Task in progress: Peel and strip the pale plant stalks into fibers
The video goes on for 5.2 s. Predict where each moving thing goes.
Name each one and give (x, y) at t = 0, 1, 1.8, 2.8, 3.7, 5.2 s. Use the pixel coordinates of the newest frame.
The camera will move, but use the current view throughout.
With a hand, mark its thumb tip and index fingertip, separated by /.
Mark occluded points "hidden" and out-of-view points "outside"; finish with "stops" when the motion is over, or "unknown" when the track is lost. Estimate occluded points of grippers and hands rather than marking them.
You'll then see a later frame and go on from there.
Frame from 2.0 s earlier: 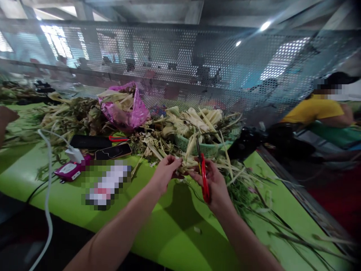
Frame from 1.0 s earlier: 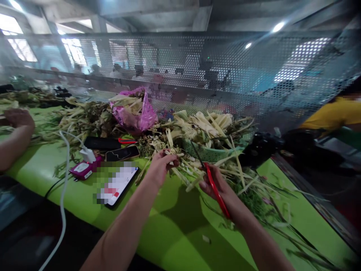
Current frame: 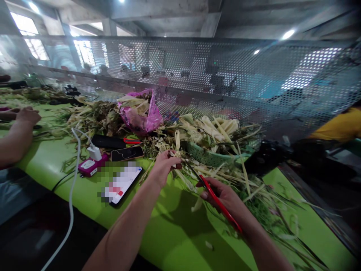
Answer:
red and yellow handled scissors: (211, 193) (218, 190) hidden (245, 202) stops
bunch of pale plant strips: (178, 155) (182, 157) (207, 172) (206, 174) (200, 171) (195, 169)
left hand: (182, 160)/(178, 156) (181, 159)/(181, 155) (207, 182)/(204, 176) (206, 180)/(202, 177) (199, 173)/(194, 169) (199, 167)/(191, 166)
right hand: (199, 191)/(197, 187) (218, 189)/(215, 180) (208, 183)/(207, 188) (212, 180)/(212, 178) (210, 181)/(208, 179) (204, 186)/(202, 185)

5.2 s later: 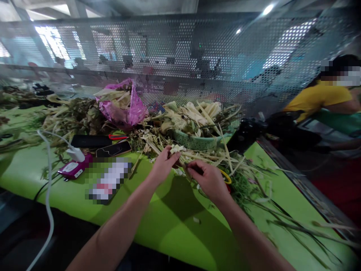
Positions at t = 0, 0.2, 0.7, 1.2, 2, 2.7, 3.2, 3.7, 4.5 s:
bunch of pale plant strips: (179, 154) (179, 154) (181, 156) (180, 156) (181, 158) (182, 159) (185, 158) (186, 159) (188, 160)
left hand: (182, 152)/(176, 153) (181, 152)/(176, 152) (181, 152)/(177, 150) (180, 152)/(180, 155) (185, 156)/(180, 159) (182, 154)/(180, 152) (186, 156)/(181, 161) (186, 156)/(183, 159) (188, 172)/(187, 154)
right hand: (189, 169)/(187, 169) (188, 172)/(188, 171) (189, 171)/(187, 170) (187, 171)/(185, 171) (186, 168)/(187, 168) (189, 165)/(188, 164) (194, 162)/(193, 164) (188, 167)/(188, 167) (188, 166)/(186, 159)

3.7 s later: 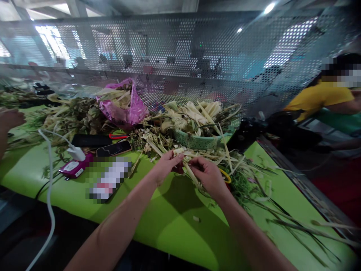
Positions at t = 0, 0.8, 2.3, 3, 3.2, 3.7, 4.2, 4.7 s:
left hand: (186, 156)/(183, 159) (188, 171)/(187, 153) (186, 168)/(183, 168) (186, 170)/(188, 171) (182, 167)/(188, 167) (185, 171)/(192, 167) (191, 167)/(189, 171) (189, 165)/(189, 167)
right hand: (188, 166)/(188, 167) (188, 165)/(186, 159) (194, 161)/(194, 159) (190, 164)/(188, 160) (189, 166)/(185, 161) (188, 167)/(184, 162) (190, 170)/(185, 163) (192, 167)/(190, 154)

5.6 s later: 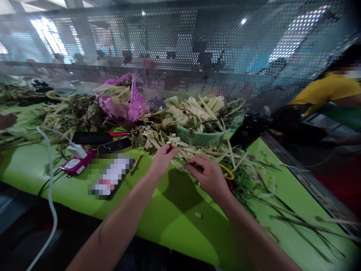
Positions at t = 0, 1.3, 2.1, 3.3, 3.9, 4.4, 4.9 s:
bunch of pale plant strips: (177, 147) (176, 146) (178, 149) (187, 155) (189, 155) (189, 156) (192, 157)
right hand: (189, 165)/(187, 167) (196, 161)/(195, 162) (183, 167)/(185, 162) (189, 163)/(189, 163) (190, 160)/(193, 162) (188, 160)/(191, 157) (190, 157)/(194, 162)

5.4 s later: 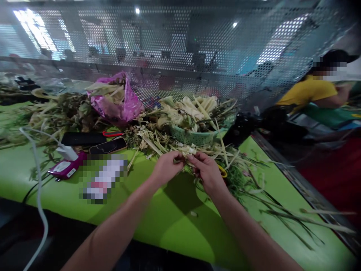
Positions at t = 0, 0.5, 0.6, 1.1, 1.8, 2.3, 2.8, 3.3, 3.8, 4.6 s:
left hand: (182, 163)/(184, 164) (187, 162)/(187, 162) (186, 163)/(185, 164) (186, 156)/(184, 157) (184, 154)/(179, 150) (187, 161)/(180, 151) (188, 168)/(184, 155) (186, 170)/(187, 153) (187, 158)/(183, 160) (189, 167)/(186, 166)

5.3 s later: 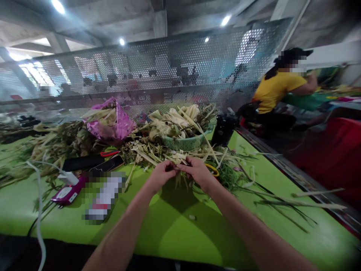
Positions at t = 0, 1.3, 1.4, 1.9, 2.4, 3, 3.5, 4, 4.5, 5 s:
bunch of pale plant strips: (179, 161) (177, 161) (177, 161) (173, 159) (173, 160) stops
left hand: (179, 171)/(176, 170) (178, 169)/(175, 170) (177, 168)/(174, 169) (175, 166)/(171, 164) (170, 158)/(169, 165) (168, 158)/(167, 158) (169, 158)/(166, 157) (171, 160)/(165, 161) (166, 156)/(165, 158) (168, 158)/(165, 161)
right hand: (177, 164)/(178, 164) (176, 165)/(179, 166) (176, 166)/(179, 166) (176, 165)/(180, 165) (175, 169)/(179, 170) (177, 174)/(174, 170) (173, 170)/(175, 170) (174, 171)/(178, 176) (175, 168)/(176, 172) (174, 171)/(174, 173)

